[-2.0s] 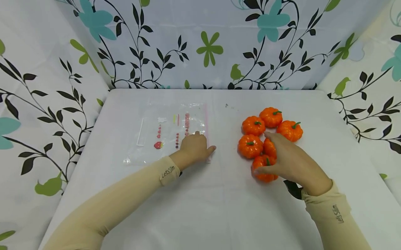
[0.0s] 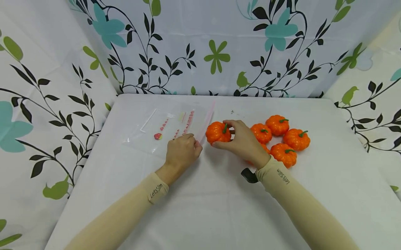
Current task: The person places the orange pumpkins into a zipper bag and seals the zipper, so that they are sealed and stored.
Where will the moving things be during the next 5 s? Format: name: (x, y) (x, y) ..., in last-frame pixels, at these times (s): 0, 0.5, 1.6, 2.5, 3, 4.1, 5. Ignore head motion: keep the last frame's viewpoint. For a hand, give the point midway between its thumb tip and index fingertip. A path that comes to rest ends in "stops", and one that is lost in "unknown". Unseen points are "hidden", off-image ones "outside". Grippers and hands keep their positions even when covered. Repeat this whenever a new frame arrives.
small orange pumpkin: (218, 134) (210, 136) (199, 129) (183, 122) stops
small orange pumpkin: (262, 151) (262, 151) (262, 151) (262, 151) (262, 151) (257, 153) (249, 151)
left hand: (191, 145) (191, 142) (196, 143) (201, 143) stops
right hand: (215, 133) (206, 136) (202, 135) (201, 138) (204, 139) (252, 151) (247, 153)

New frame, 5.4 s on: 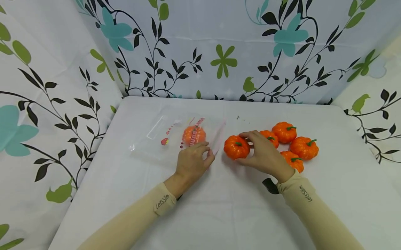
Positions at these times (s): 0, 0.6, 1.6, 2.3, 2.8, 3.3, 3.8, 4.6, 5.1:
small orange pumpkin: (236, 147) (222, 142) (209, 142) (207, 143) (202, 143) (189, 141) (179, 143) stops
right hand: (234, 148) (219, 143) (207, 144) (215, 144) (212, 145) (206, 144) (205, 148) (264, 140) (286, 157)

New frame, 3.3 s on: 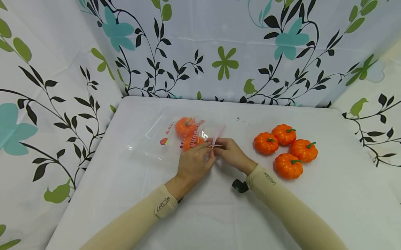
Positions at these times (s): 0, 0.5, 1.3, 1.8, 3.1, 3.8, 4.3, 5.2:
small orange pumpkin: (192, 144) (183, 146) stops
small orange pumpkin: (288, 167) (288, 167) (288, 167) (288, 167) (259, 163) (223, 147) (213, 146) (199, 144)
right hand: (206, 145) (205, 150) (265, 142) (286, 160) (258, 162) (220, 146) (212, 146) (205, 145)

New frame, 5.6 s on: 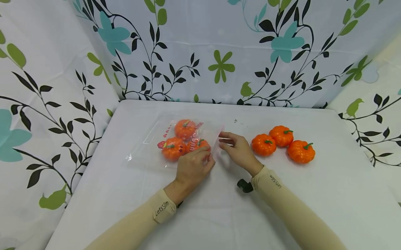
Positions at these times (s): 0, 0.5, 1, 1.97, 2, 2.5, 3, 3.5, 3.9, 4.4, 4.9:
small orange pumpkin: (198, 148) (192, 145) (181, 148) stops
small orange pumpkin: (263, 145) (263, 145) (263, 145) (263, 145) (263, 145) (263, 145) (263, 144) (245, 145) (226, 144) (212, 143) (202, 139)
right hand: (215, 139) (209, 147) (201, 150) (245, 135) (247, 135) (260, 142) (262, 146) (243, 146) (224, 144) (209, 146) (203, 139)

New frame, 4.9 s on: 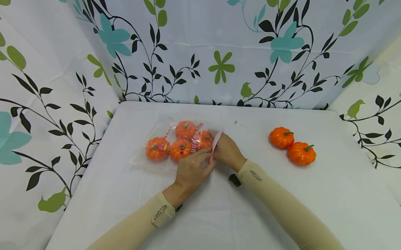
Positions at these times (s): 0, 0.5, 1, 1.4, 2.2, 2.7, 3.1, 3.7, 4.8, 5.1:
small orange pumpkin: (202, 141) (203, 140) (203, 140) (198, 136) (193, 132) stops
small orange pumpkin: (302, 154) (302, 154) (302, 154) (302, 154) (302, 154) (302, 154) (302, 154) (302, 154) (255, 156) (234, 154)
right hand: (203, 141) (205, 139) (212, 148) (206, 144) (220, 143) (269, 141) (300, 143) (300, 151) (254, 155) (231, 153)

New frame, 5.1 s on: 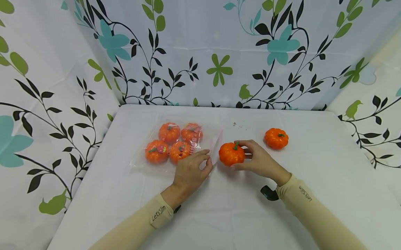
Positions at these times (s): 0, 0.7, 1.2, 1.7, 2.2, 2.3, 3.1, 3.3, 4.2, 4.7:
small orange pumpkin: (232, 154) (208, 152) (198, 150) (200, 153) (199, 153) (199, 153) (203, 152) stops
small orange pumpkin: (276, 139) (276, 139) (276, 139) (276, 139) (276, 139) (276, 139) (276, 139) (276, 139) (270, 139) (234, 145)
right hand: (230, 154) (208, 153) (200, 153) (210, 151) (209, 152) (210, 152) (273, 130) (276, 132) (268, 138) (233, 143)

